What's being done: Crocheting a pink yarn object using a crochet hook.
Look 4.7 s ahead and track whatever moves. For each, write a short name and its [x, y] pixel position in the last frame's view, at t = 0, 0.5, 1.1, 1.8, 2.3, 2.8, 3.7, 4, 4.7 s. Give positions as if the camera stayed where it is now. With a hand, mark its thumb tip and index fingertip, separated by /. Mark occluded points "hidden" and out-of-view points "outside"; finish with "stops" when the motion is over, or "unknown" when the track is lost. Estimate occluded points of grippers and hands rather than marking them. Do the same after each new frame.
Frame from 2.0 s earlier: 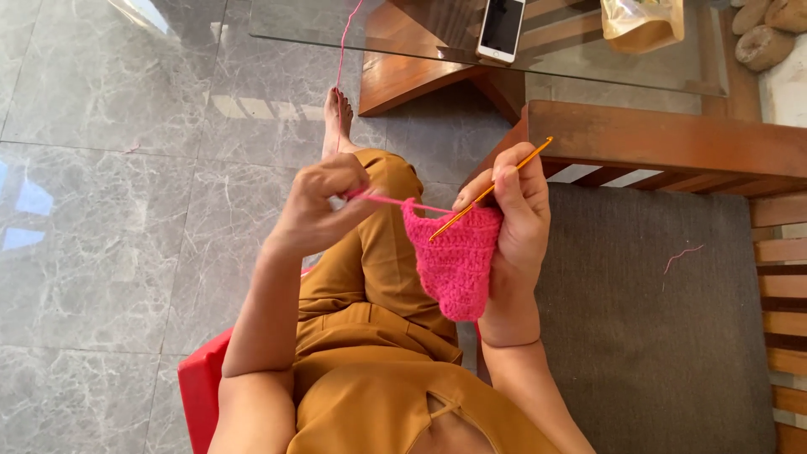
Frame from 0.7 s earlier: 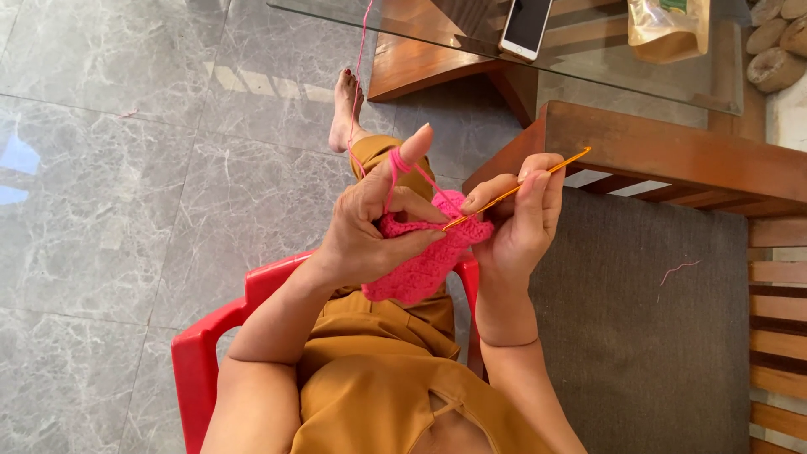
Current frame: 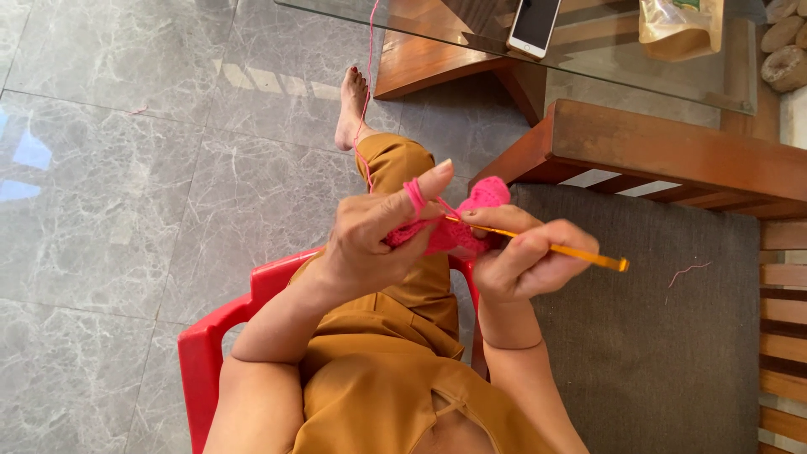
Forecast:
pink crochet piece: [451, 231] [411, 230] [410, 247] [426, 260] [443, 282] [428, 256] [416, 259] [408, 255] [438, 251]
orange crochet hook: [536, 242] [464, 263] [504, 242] [526, 225] [532, 229] [488, 199] [498, 230] [526, 238] [506, 258]
left hand: [433, 216]/[446, 174] [428, 189]/[386, 113] [415, 222]/[422, 165] [433, 217]/[436, 174] [452, 231]/[450, 171] [435, 219]/[424, 156] [438, 230]/[424, 146] [432, 231]/[426, 159] [442, 217]/[408, 138]
right hand: [544, 227]/[535, 235] [444, 264]/[457, 252] [497, 241]/[502, 242] [545, 223]/[555, 226] [546, 237]/[551, 234] [507, 199]/[508, 200] [516, 247]/[515, 238] [539, 247]/[539, 239] [505, 278]/[521, 258]

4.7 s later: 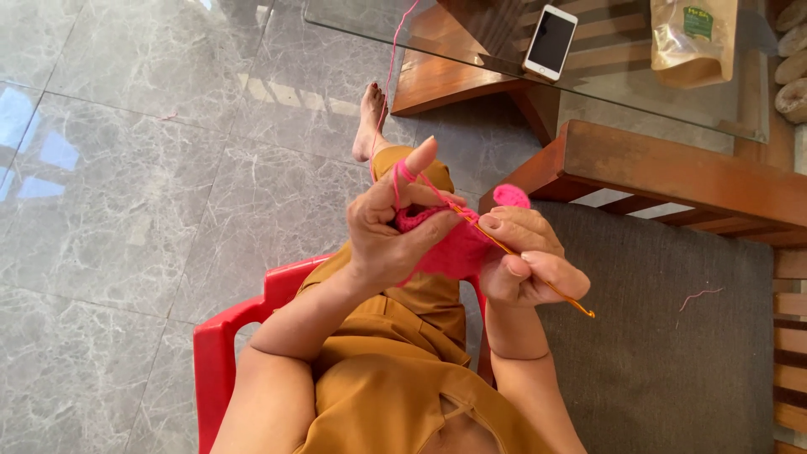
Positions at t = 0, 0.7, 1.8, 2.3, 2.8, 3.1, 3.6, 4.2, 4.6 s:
pink crochet piece: [454, 248] [457, 232] [415, 272] [417, 276] [435, 280] [440, 265] [418, 268] [413, 275] [413, 275]
orange crochet hook: [520, 259] [487, 235] [547, 257] [551, 255] [493, 225] [504, 205] [479, 234] [520, 252] [532, 271]
left hand: [460, 217]/[431, 140] [466, 226]/[415, 143] [450, 250]/[454, 171] [444, 246]/[468, 206] [458, 239]/[452, 202] [468, 219]/[397, 113] [446, 222]/[415, 120] [446, 235]/[425, 117] [444, 239]/[445, 145]
right hand: [518, 277]/[534, 260] [479, 252]/[489, 244] [559, 275]/[557, 260] [563, 262]/[559, 252] [518, 222]/[518, 214] [527, 208]/[527, 210] [470, 244]/[480, 240] [538, 263]/[541, 254] [543, 286]/[551, 271]

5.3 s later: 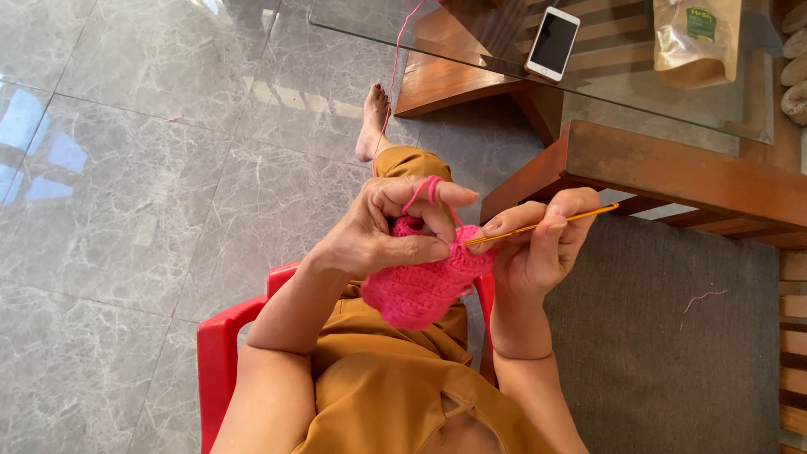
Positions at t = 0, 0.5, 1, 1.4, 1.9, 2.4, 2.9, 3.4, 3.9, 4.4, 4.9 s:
pink crochet piece: [422, 280] [439, 255] [438, 256] [439, 259] [427, 249] [430, 258] [413, 268] [450, 234] [491, 243] [491, 217] [469, 193]
orange crochet hook: [541, 224] [485, 208] [486, 210] [502, 222] [515, 221] [535, 236] [545, 233] [498, 196] [546, 182] [546, 162] [494, 209]
left hand: [449, 253]/[473, 193] [469, 219]/[425, 135] [467, 203]/[423, 113] [464, 222]/[446, 134] [443, 217]/[427, 116] [457, 229]/[440, 125] [440, 251]/[474, 182] [473, 200]/[452, 133] [425, 159]/[410, 136] [463, 207]/[424, 73] [472, 196]/[403, 102]
right hand: [563, 223]/[560, 218] [498, 210]/[506, 209] [488, 212]/[499, 217] [489, 225]/[496, 221] [536, 235]/[539, 226] [550, 250]/[552, 238] [572, 239]/[570, 228] [528, 196]/[524, 193] [573, 156]/[561, 173] [570, 144]/[565, 147] [495, 216]/[487, 219]

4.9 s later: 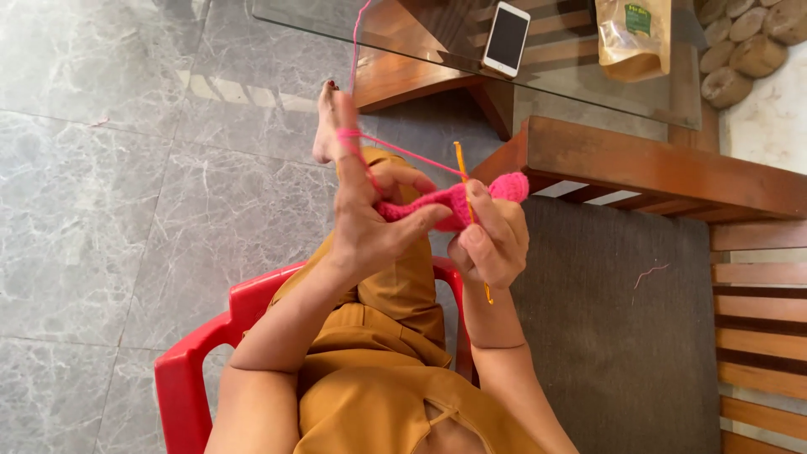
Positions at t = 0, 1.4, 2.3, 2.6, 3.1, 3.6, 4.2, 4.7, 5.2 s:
pink crochet piece: [448, 208] [444, 242] [430, 224] [425, 254] [435, 267] [436, 260] [448, 267] [418, 278] [446, 267]
orange crochet hook: [474, 222] [524, 225] [450, 239] [512, 266] [517, 223] [485, 204] [485, 206] [487, 250] [498, 222]
left hand: [451, 210]/[371, 116] [428, 234]/[429, 189] [432, 221]/[399, 133] [421, 242]/[383, 117] [411, 245]/[410, 133] [443, 240]/[412, 138] [448, 222]/[417, 170] [449, 252]/[441, 142] [458, 223]/[385, 124]
right hand: [475, 229]/[469, 234] [550, 224]/[531, 214] [448, 261]/[454, 256] [520, 274]/[513, 264] [537, 218]/[516, 217] [508, 202]/[504, 203] [494, 205]/[480, 207] [467, 245]/[478, 241] [484, 220]/[493, 221]

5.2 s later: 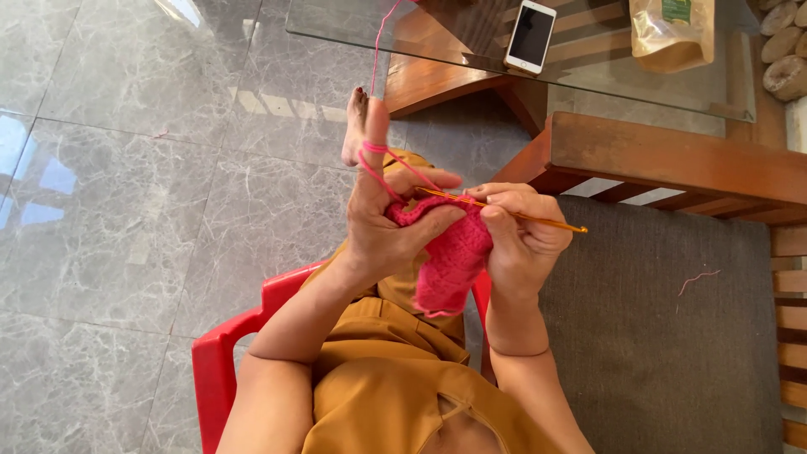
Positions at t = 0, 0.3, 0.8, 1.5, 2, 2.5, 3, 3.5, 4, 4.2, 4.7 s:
pink crochet piece: [448, 252] [444, 251] [434, 263] [433, 251] [433, 255] [434, 254] [430, 269] [435, 268] [435, 269] [435, 255] [428, 249]
orange crochet hook: [502, 209] [490, 221] [498, 235] [532, 253] [537, 250] [525, 284] [529, 222] [489, 213] [487, 231] [511, 230] [524, 256]
left hand: [460, 209]/[387, 112] [461, 212]/[411, 124] [447, 238]/[420, 122] [434, 238]/[447, 173] [430, 239]/[442, 235] [423, 232]/[420, 236] [425, 247]/[464, 200] [442, 219]/[414, 135] [447, 233]/[436, 146] [444, 239]/[429, 144] [435, 231]/[429, 159]
right hand: [487, 207]/[497, 209] [479, 217]/[492, 218] [493, 240]/[505, 231] [522, 248]/[527, 247] [530, 243]/[526, 245] [504, 263]/[522, 270] [530, 220]/[527, 224] [487, 211]/[500, 215] [482, 240]/[487, 233] [520, 238]/[522, 232] [520, 266]/[526, 251]

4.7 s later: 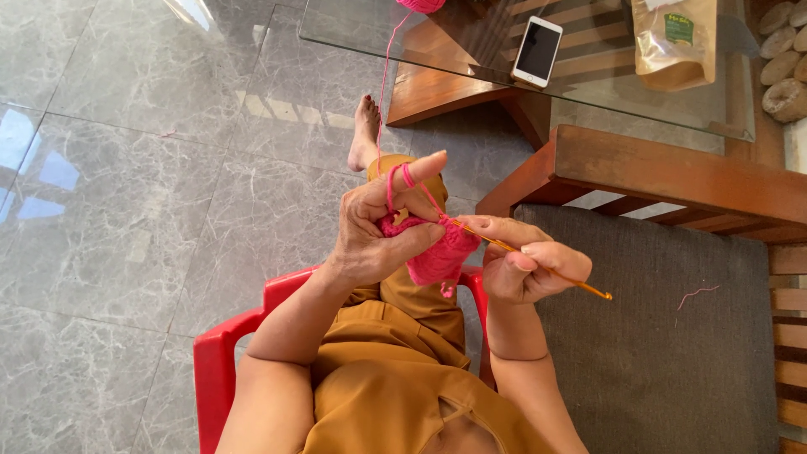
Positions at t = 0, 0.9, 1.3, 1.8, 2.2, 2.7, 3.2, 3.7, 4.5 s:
pink crochet piece: [439, 250] [452, 261] [457, 237] [450, 253] [440, 270] [447, 263] [432, 244] [440, 265] [423, 254]
orange crochet hook: [532, 260] [554, 228] [541, 259] [548, 218] [500, 210] [502, 215] [466, 227] [495, 224] [529, 265]
left hand: [445, 233]/[443, 163] [455, 226]/[465, 191] [455, 211]/[453, 180] [448, 224]/[463, 217] [464, 223]/[455, 185] [460, 220]/[398, 120] [446, 204]/[363, 102] [451, 236]/[396, 105] [436, 238]/[422, 125]
right hand: [529, 268]/[534, 255] [561, 227]/[560, 229] [532, 257]/[539, 254] [552, 214]/[552, 220] [519, 205]/[513, 206] [511, 219]/[513, 218] [450, 226]/[465, 233] [506, 233]/[509, 226] [526, 272]/[526, 263]

